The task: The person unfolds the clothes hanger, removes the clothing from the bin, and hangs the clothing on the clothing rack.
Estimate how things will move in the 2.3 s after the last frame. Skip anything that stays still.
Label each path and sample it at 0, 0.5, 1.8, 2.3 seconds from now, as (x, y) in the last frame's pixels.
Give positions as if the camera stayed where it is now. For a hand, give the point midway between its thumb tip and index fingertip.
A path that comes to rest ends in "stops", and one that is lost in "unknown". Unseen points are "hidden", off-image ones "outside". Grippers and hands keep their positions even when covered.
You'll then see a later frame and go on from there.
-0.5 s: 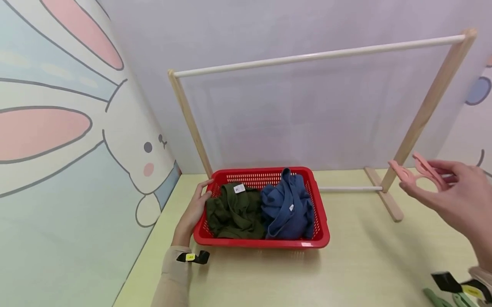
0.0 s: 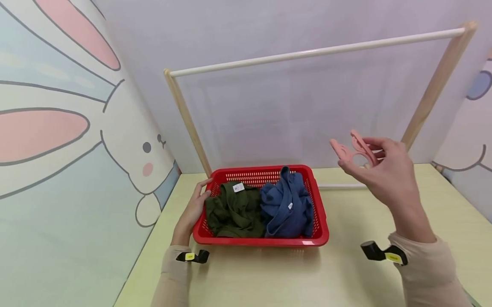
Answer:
pink folding clothes hanger: (359, 157) (341, 153) (330, 158) (328, 159)
left hand: (208, 186) (209, 185) (205, 181) (210, 164)
right hand: (356, 150) (337, 147) (328, 153) (326, 151)

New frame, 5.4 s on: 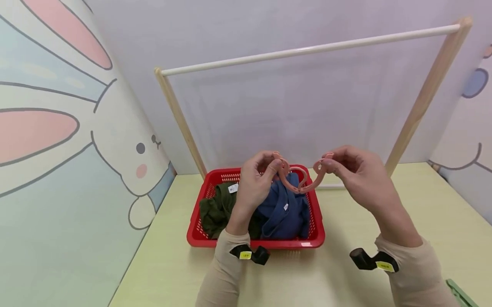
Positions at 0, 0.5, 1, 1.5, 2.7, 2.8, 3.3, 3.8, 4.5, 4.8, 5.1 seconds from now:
pink folding clothes hanger: (299, 188) (297, 182) (295, 177) (293, 174) (286, 171) (286, 171) (286, 169) (289, 166) (294, 156) (296, 152) (295, 152)
left hand: (283, 161) (275, 157) (267, 153) (263, 151) (253, 148) (253, 148) (254, 147) (255, 148) (253, 157) (257, 164) (258, 165)
right hand: (325, 163) (330, 155) (336, 151) (340, 150) (329, 165) (330, 165) (334, 162) (337, 160) (342, 157) stops

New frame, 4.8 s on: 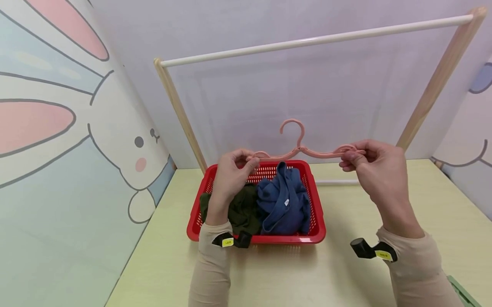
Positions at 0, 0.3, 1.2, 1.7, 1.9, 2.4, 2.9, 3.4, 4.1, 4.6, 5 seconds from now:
left hand: (259, 159) (260, 161) (262, 164) (264, 165) (268, 167) (278, 164) (274, 162) (274, 164) (276, 167) (275, 166) (271, 165)
right hand: (347, 151) (346, 151) (339, 154) (339, 158) (339, 157) (337, 157) (331, 160) (327, 156) (325, 166) (331, 159) (336, 158)

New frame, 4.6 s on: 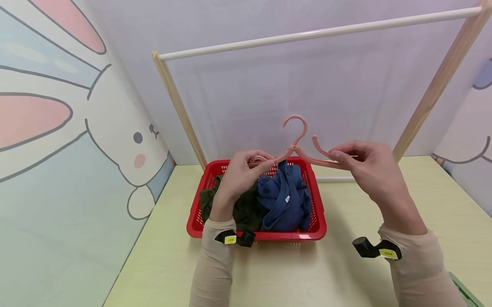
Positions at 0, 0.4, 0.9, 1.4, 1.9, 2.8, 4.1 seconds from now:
pink folding clothes hanger: (294, 148) (291, 148) (281, 145) (274, 140) (269, 136) (265, 134) (271, 137)
left hand: (276, 163) (272, 162) (263, 158) (256, 155) (252, 153) (249, 151) (254, 153)
right hand: (333, 156) (338, 154) (350, 150) (353, 150) (354, 151) (350, 159) (346, 169)

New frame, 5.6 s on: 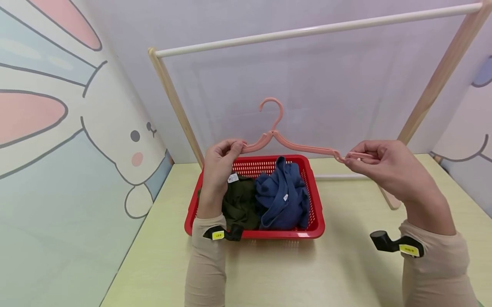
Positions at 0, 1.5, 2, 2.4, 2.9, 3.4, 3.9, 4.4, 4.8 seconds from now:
pink folding clothes hanger: (273, 132) (275, 132) (281, 129) (287, 127) (296, 119) stops
left hand: (243, 143) (236, 140) (231, 139) (228, 140) (226, 146) (226, 153) (228, 160) (236, 164) (238, 159)
right hand: (349, 165) (354, 161) (362, 159) (369, 158) (378, 155) (381, 155) stops

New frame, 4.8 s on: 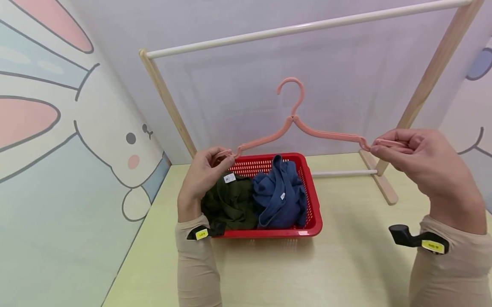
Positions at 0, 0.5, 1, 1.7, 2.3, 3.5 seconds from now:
pink folding clothes hanger: (293, 118) (292, 122) (297, 126) (321, 141) (337, 153) (341, 154)
left hand: (234, 159) (233, 160) (235, 161) (252, 166) (266, 170) (268, 169)
right hand: (377, 151) (374, 153) (373, 142) (354, 144) (338, 155) (343, 159)

